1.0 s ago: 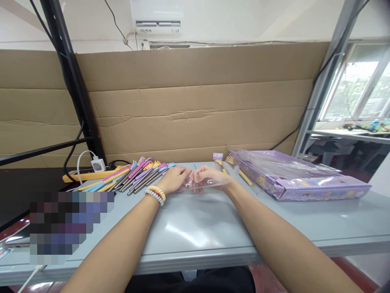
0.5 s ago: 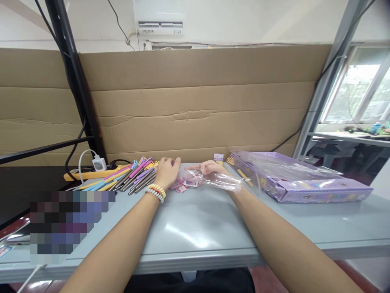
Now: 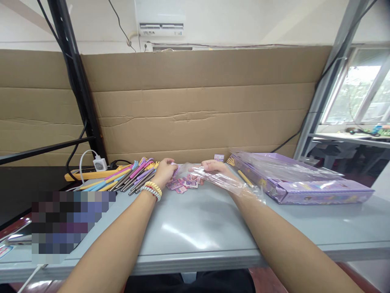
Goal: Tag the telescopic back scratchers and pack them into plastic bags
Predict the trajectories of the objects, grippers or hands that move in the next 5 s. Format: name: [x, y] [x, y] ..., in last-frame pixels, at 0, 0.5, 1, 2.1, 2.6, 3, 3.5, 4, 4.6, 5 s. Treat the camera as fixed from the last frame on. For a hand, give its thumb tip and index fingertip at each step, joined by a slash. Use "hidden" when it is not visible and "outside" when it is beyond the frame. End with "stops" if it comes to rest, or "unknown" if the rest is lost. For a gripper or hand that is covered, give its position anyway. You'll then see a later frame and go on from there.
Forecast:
clear plastic bag: [221, 180] [221, 195] hidden [174, 143] [190, 156] [191, 156] [190, 156] [187, 158] [184, 161] [184, 161]
purple label card: [177, 169] [175, 167] hidden [163, 157] [184, 164] [186, 165] [187, 166] [188, 167] [192, 172] [191, 171]
right hand: [204, 169]/[210, 173] [198, 175]/[195, 169] [214, 151]/[196, 157] [217, 146]/[204, 156] [188, 175]/[190, 174] [190, 174]/[191, 165] [191, 176]/[189, 164] [192, 174]/[190, 165] [194, 177]/[191, 164] [192, 175]/[189, 168]

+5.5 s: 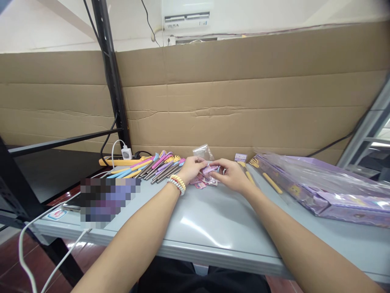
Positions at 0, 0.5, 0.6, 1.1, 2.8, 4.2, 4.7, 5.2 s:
clear plastic bag: [204, 155] [201, 157] [201, 157] [197, 156] hidden hidden [195, 172] [207, 166]
purple label card: [209, 170] [208, 168] [208, 168] [206, 169] hidden hidden [199, 182] hidden
left hand: [210, 162]/[208, 165] [206, 164]/[203, 166] [206, 164]/[204, 166] [202, 164]/[200, 166] unknown

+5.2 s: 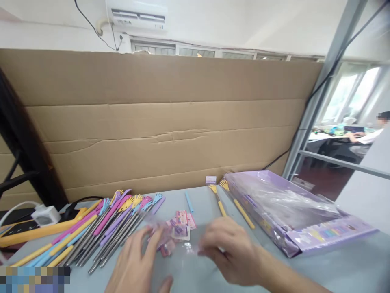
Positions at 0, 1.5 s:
clear plastic bag: [174, 238] [167, 209]
left hand: [161, 266]/[164, 230] [168, 230]/[173, 211]
right hand: [205, 243]/[201, 251] [203, 223]/[196, 214]

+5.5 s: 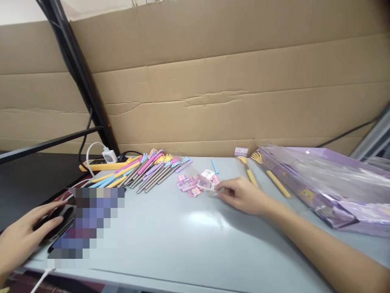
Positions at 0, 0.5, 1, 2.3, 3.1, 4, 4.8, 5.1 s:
dark smartphone with silver edge: [61, 218] [67, 216] hidden [52, 221] [59, 218] [55, 221] [57, 220] [49, 223]

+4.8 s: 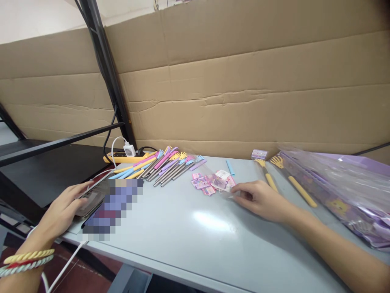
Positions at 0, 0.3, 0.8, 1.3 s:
dark smartphone with silver edge: [92, 200] [86, 203] [82, 204] [81, 205]
left hand: [85, 196]/[93, 185] [76, 197]/[85, 185] [69, 199]/[81, 186] [67, 202]/[81, 189]

